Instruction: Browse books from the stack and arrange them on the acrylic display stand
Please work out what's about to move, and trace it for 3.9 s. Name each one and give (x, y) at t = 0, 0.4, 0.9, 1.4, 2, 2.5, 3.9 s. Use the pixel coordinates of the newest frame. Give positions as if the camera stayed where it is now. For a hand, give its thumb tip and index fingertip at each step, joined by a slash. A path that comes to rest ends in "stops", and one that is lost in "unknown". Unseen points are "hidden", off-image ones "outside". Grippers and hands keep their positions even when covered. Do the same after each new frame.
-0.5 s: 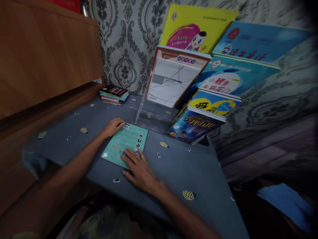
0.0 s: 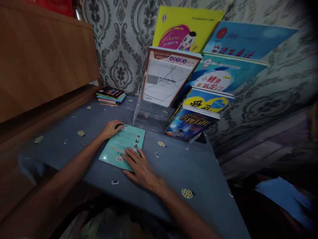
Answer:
teal illustrated Journey to the West book: (123, 147) (122, 153) (123, 168) (123, 167) (136, 134) (142, 124) (146, 155)
left hand: (122, 126)/(124, 125) (124, 127)/(125, 130) (131, 133)/(128, 137) (131, 133)/(125, 138) (124, 119)/(128, 131) (122, 117)/(133, 119) (136, 139)/(126, 146)
right hand: (123, 171)/(120, 156) (120, 182)/(119, 164) (124, 209)/(116, 185) (129, 194)/(123, 183) (149, 135)/(149, 137) (149, 131)/(148, 129) (159, 139)/(156, 139)

